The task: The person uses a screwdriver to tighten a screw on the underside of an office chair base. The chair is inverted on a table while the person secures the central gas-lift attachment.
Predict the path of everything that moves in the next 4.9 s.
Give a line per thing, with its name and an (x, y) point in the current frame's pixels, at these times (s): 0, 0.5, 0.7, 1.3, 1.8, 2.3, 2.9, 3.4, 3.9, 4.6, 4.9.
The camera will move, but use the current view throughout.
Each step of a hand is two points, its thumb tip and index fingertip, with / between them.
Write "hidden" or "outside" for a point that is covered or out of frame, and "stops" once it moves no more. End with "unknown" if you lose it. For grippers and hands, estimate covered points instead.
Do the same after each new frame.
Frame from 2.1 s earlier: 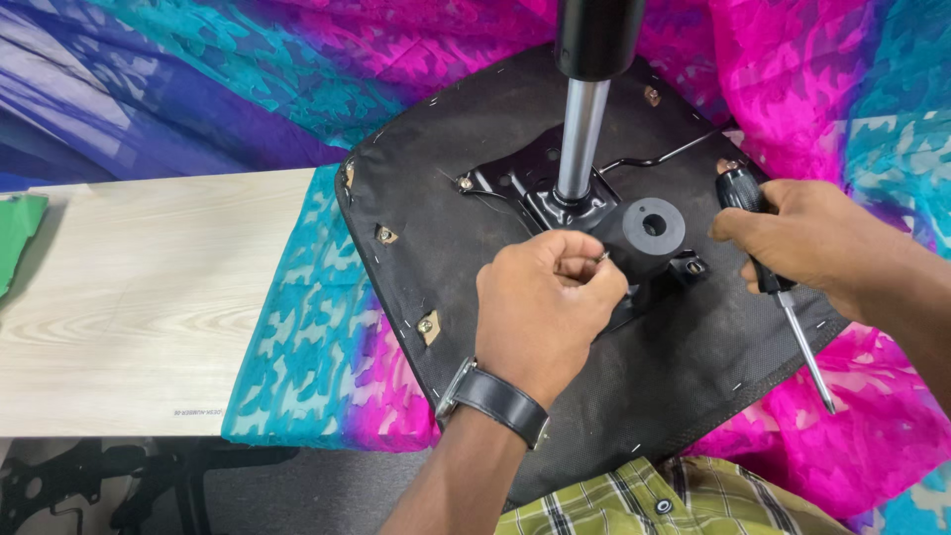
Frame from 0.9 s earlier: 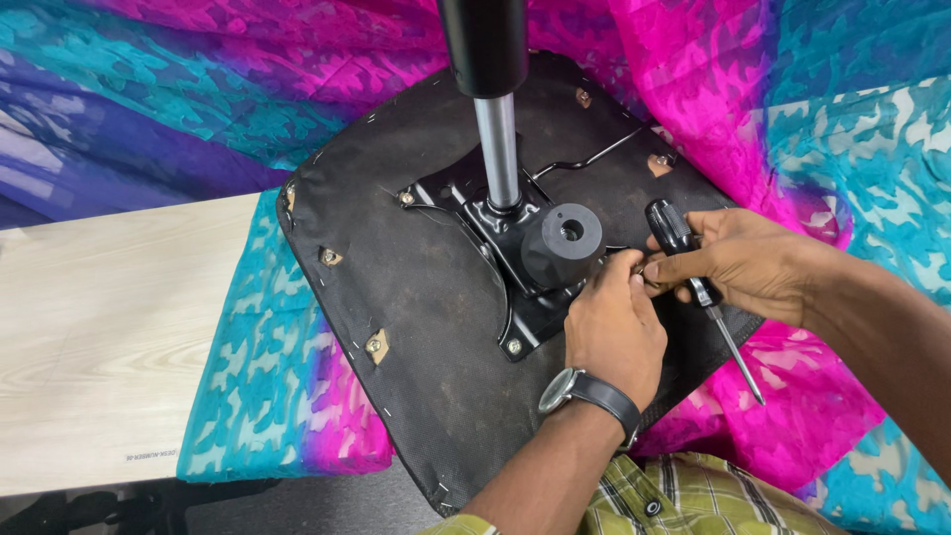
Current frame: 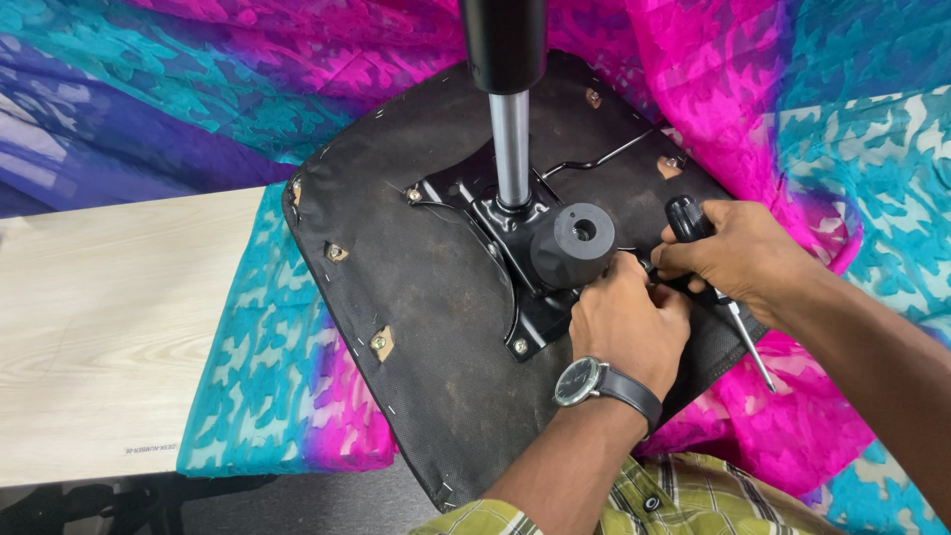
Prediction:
black-handled screwdriver: (715, 285) (713, 287) (716, 288) (725, 297) (717, 295) (716, 301) (717, 280) (707, 270) (662, 244) (663, 257) (665, 246)
left hand: (665, 290)/(640, 286) (651, 278)/(634, 275) (653, 282)/(637, 275) (651, 283)/(639, 271) (647, 266)/(634, 276) (648, 259)/(625, 272) (634, 280)/(622, 254) (636, 269)/(625, 270) (637, 277)/(633, 268) (635, 282)/(630, 265) (638, 286)/(630, 269)
right hand: (655, 256)/(668, 248) (655, 254)/(673, 246) (660, 252)/(677, 238) (668, 256)/(673, 246) (660, 260)/(656, 251) (663, 262)/(658, 253) (650, 242)/(663, 238) (640, 254)/(638, 255) (633, 258)/(647, 253) (634, 270)/(662, 258) (631, 260)/(666, 265)

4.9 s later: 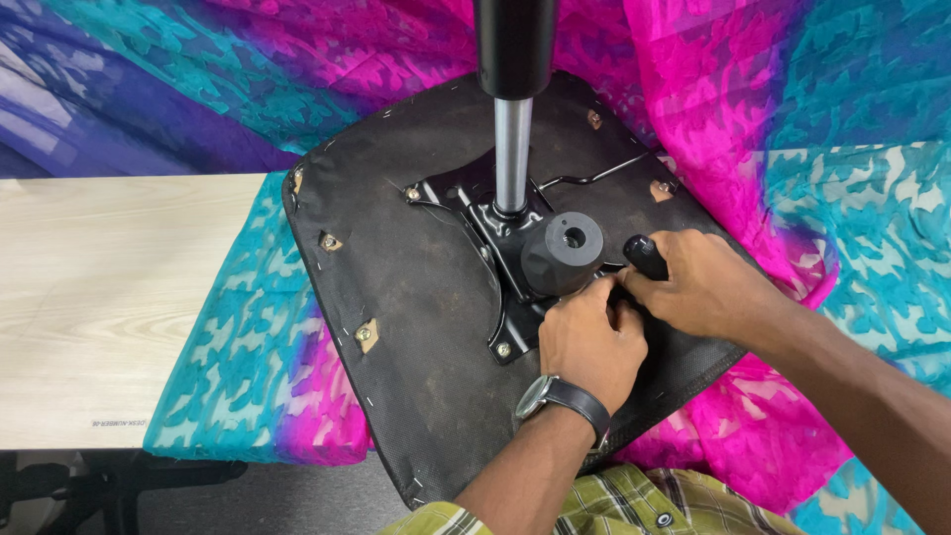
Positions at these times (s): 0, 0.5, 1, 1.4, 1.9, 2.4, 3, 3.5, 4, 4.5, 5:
black-handled screwdriver: (655, 267) (660, 269) (659, 268) (654, 276) (648, 268) (656, 267) (658, 260) (689, 201) (682, 188) (689, 196) (696, 210)
left hand: (626, 303)/(620, 286) (622, 304)/(615, 280) (623, 304)/(616, 283) (625, 300)/(622, 281) (626, 299)/(618, 280) (623, 301)/(612, 278) (624, 301)/(612, 280) (637, 286)/(614, 266) (636, 280)/(620, 280) (634, 279)/(622, 273) (639, 282)/(619, 289)
right hand: (621, 278)/(655, 286) (633, 285)/(649, 276) (630, 284)/(652, 275) (623, 284)/(650, 285) (624, 276)/(647, 275) (622, 280)/(640, 267) (616, 276)/(642, 283) (688, 146)/(709, 186) (686, 138)/(718, 156) (698, 185)/(729, 145) (692, 173)/(754, 190)

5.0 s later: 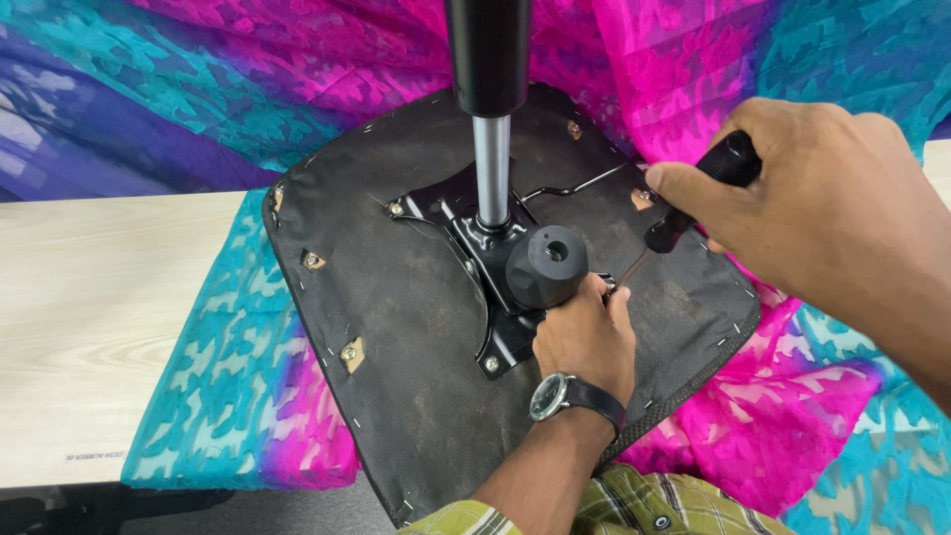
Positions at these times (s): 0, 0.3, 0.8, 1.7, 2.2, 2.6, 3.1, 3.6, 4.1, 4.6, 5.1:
black-handled screwdriver: (675, 223) (673, 234) (675, 253) (684, 247) (683, 255) (681, 259) (689, 269) (669, 267) (685, 251) (676, 262) (675, 255)
right hand: (670, 188)/(729, 202) (714, 239)/(702, 201) (683, 235)/(722, 213) (701, 258)/(734, 196) (686, 233)/(770, 282) (721, 274)/(709, 216) (710, 255)/(770, 260) (692, 282)/(741, 259) (708, 262)/(734, 191) (688, 243)/(772, 275) (709, 260)/(708, 203)

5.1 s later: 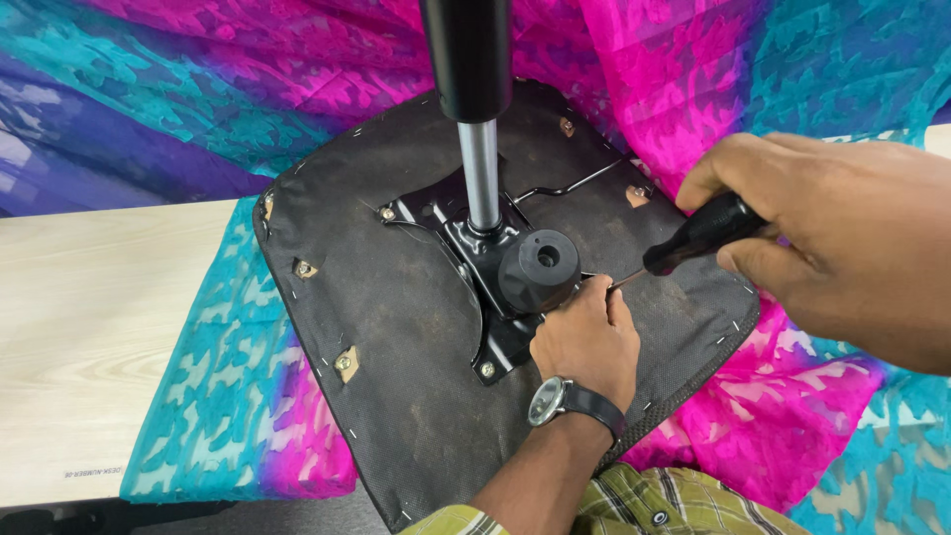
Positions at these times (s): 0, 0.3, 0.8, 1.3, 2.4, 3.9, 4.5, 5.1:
black-handled screwdriver: (673, 253) (675, 253) (677, 258) (682, 261) (675, 278) (686, 244) (679, 262) (686, 261)
right hand: (708, 257)/(706, 198) (688, 236)/(779, 235) (706, 270)/(694, 210) (697, 218)/(786, 272) (710, 287)/(737, 278) (700, 192)/(746, 213) (704, 254)/(723, 211) (718, 261)/(732, 218)

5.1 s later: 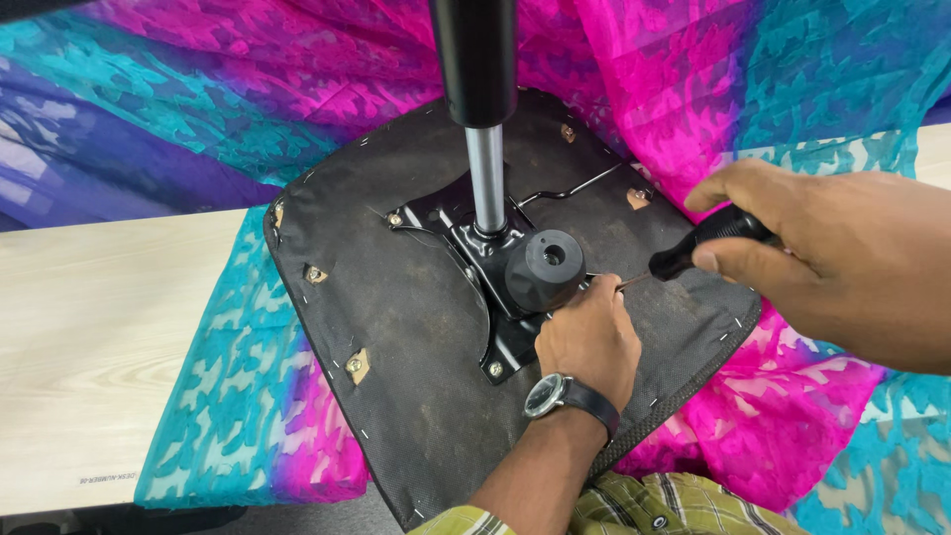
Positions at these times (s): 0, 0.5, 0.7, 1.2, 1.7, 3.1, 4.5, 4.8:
left hand: (619, 295)/(613, 284) (618, 297)/(602, 286) (620, 290)/(607, 291) (621, 301)/(618, 278) (624, 299)/(612, 276) (616, 291)/(598, 299) (615, 290)/(610, 294) (608, 285)/(599, 295)
right hand: (707, 257)/(721, 216) (700, 199)/(753, 200) (653, 242)/(687, 187) (713, 179)/(741, 192) (707, 192)/(760, 214) (707, 263)/(711, 210) (714, 212)/(747, 199) (713, 226)/(744, 216)

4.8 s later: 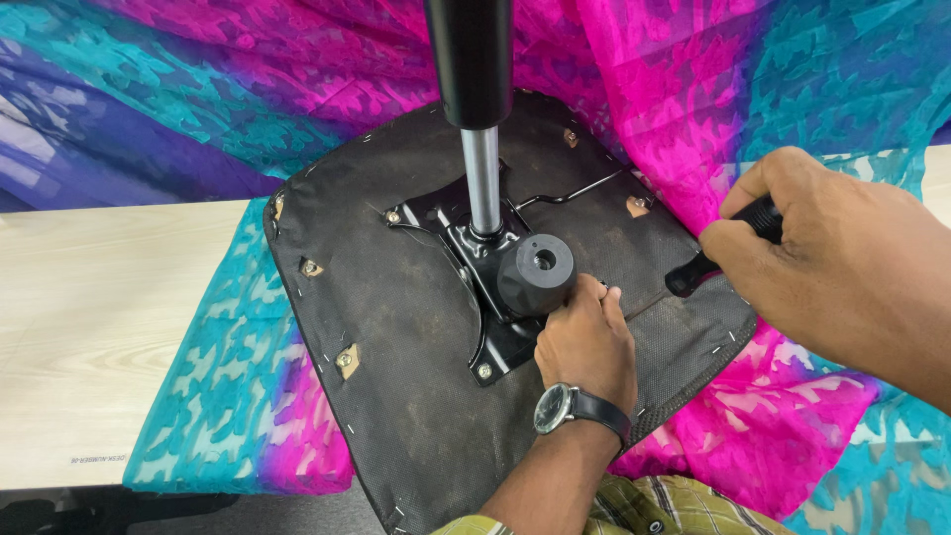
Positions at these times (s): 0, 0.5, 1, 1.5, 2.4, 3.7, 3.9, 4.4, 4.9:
black-handled screwdriver: (694, 272) (697, 280) (699, 281) (694, 284) (705, 273) (690, 240) stops
left hand: (612, 290)/(603, 300) (614, 286)/(603, 294) (622, 293)/(614, 293) (621, 294)/(607, 302) (620, 300)/(613, 285) (621, 294)/(608, 284) (623, 294)/(611, 286) (633, 296)/(620, 286) (625, 291)/(619, 285)
right hand: (722, 236)/(755, 228) (724, 247)/(760, 237) (724, 244)/(754, 237) (713, 246)/(744, 237) (729, 228)/(759, 215) (717, 211)/(766, 171) (713, 211)/(760, 173) (712, 206)/(759, 168) (703, 217)/(754, 179)

